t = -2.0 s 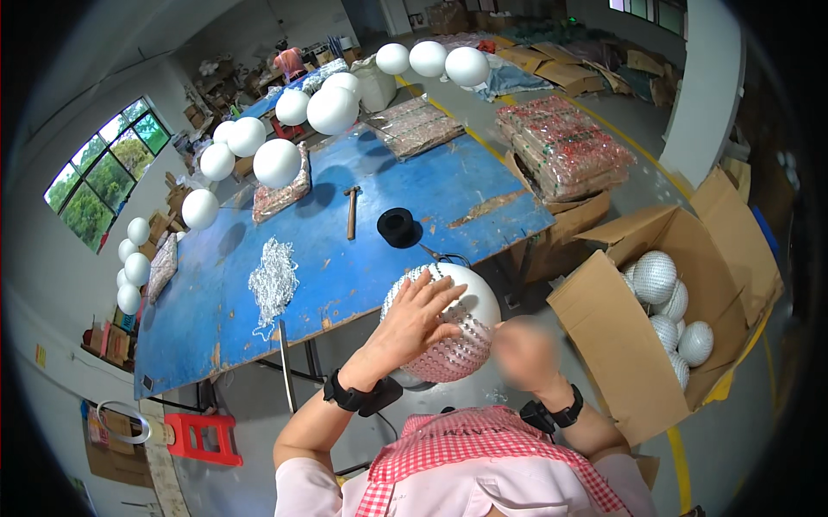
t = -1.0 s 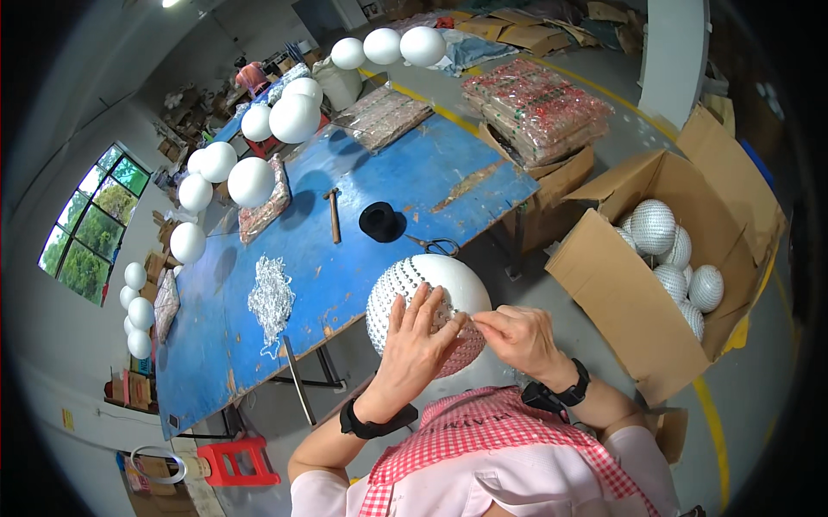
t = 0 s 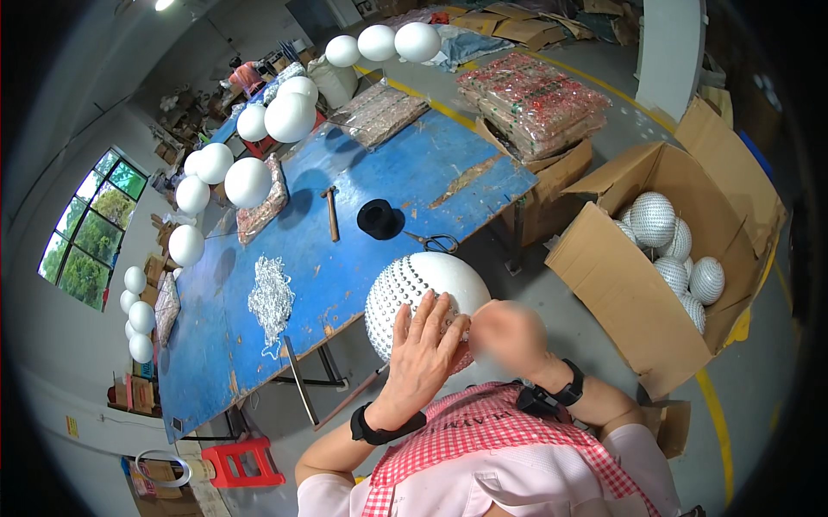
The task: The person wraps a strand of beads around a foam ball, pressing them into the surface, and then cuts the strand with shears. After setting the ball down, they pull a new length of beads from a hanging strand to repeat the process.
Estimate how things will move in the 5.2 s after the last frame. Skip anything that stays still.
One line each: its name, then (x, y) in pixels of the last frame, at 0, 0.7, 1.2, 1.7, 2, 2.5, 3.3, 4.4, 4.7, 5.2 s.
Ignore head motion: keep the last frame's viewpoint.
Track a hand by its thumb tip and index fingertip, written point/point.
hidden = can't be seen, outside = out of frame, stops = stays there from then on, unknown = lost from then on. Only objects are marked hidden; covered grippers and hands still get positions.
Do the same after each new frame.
silver bead strand: (470, 321) (488, 323) (485, 325) (489, 321) (494, 325) (500, 332) (499, 330) (493, 339) stops
left hand: (461, 346)/(462, 315) (456, 344)/(466, 316) (459, 346)/(473, 317) (458, 347)/(473, 315) (447, 339)/(463, 308) (445, 337)/(471, 313) (451, 340)/(470, 311) (461, 339)/(464, 304) (459, 341)/(471, 318) (463, 350)/(474, 325)
right hand: (478, 320)/(480, 318) (490, 324)/(493, 323) (490, 328)/(489, 320) (491, 321)/(496, 327) (502, 324)/(505, 326) (507, 334)/(509, 350) (501, 327)/(500, 334) (498, 345)/(499, 352) (497, 353)/(498, 359) (496, 346)/(500, 355)

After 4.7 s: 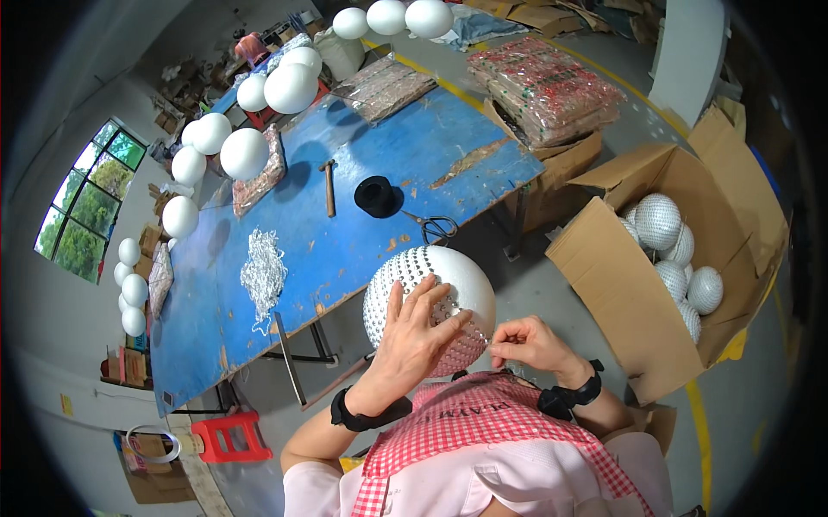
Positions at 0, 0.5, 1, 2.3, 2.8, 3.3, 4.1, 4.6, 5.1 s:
left hand: (454, 337)/(468, 314) (457, 346)/(470, 321) (457, 347)/(472, 323) (439, 340)/(443, 305) (440, 345)/(450, 309) (426, 345)/(458, 320) (447, 350)/(454, 312) (436, 344)/(428, 299) (447, 349)/(463, 323)
right hand: (492, 351)/(493, 357) (492, 343)/(495, 353) (493, 347)/(497, 356) (489, 334)/(495, 334) (492, 337)/(501, 339) (493, 345)/(498, 349) (488, 333)/(496, 337) (494, 335)/(503, 339) (490, 345)/(496, 347)

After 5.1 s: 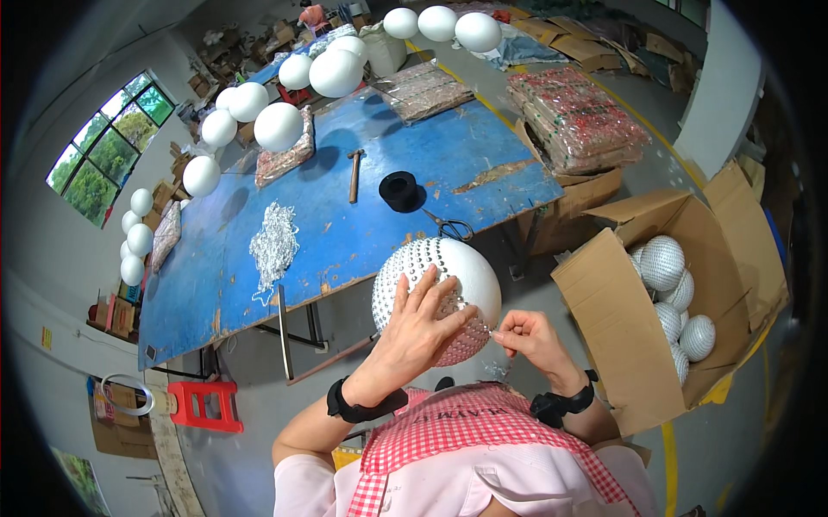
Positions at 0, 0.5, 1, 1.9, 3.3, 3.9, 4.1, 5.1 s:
partly beaded white foam ball: (436, 301) (437, 299) (434, 295) (438, 294) (431, 285) (442, 283) (444, 284) (447, 290)
silver bead strand: (492, 332) (490, 319) (489, 311) (492, 307) (484, 295) (489, 298) (490, 300) (491, 311)
left hand: (455, 334)/(474, 309) (467, 334)/(478, 289) (447, 322)/(471, 293) (453, 319)/(468, 284) (462, 303)/(476, 268) (458, 304)/(472, 271) (463, 308)/(478, 275) (469, 313)/(484, 285)
right hand: (494, 337)/(499, 341) (487, 319)/(497, 323) (494, 314)/(500, 318) (493, 308)/(499, 313) (487, 295)/(494, 301) (490, 302)/(496, 307) (490, 304)/(498, 310) (491, 313)/(497, 319)

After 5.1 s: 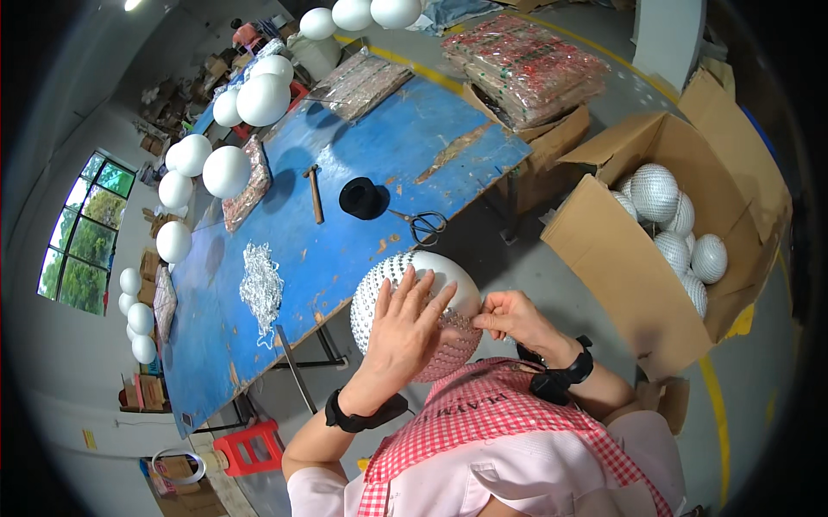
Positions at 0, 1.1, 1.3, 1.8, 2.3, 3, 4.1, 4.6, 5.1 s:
left hand: (448, 333)/(455, 301) (455, 334)/(466, 305) (454, 345)/(470, 316) (431, 348)/(453, 320) (461, 348)/(466, 318) (455, 348)/(456, 302) (450, 360)/(463, 334) (453, 360)/(458, 323) (452, 362)/(449, 328)
right hand: (474, 321)/(484, 324) (483, 321)/(490, 324) (476, 320)/(484, 325) (475, 327)/(484, 330) (479, 336)/(494, 339) (473, 330)/(478, 329) (477, 332)/(489, 332) (474, 338)/(488, 340) (475, 338)/(485, 344)

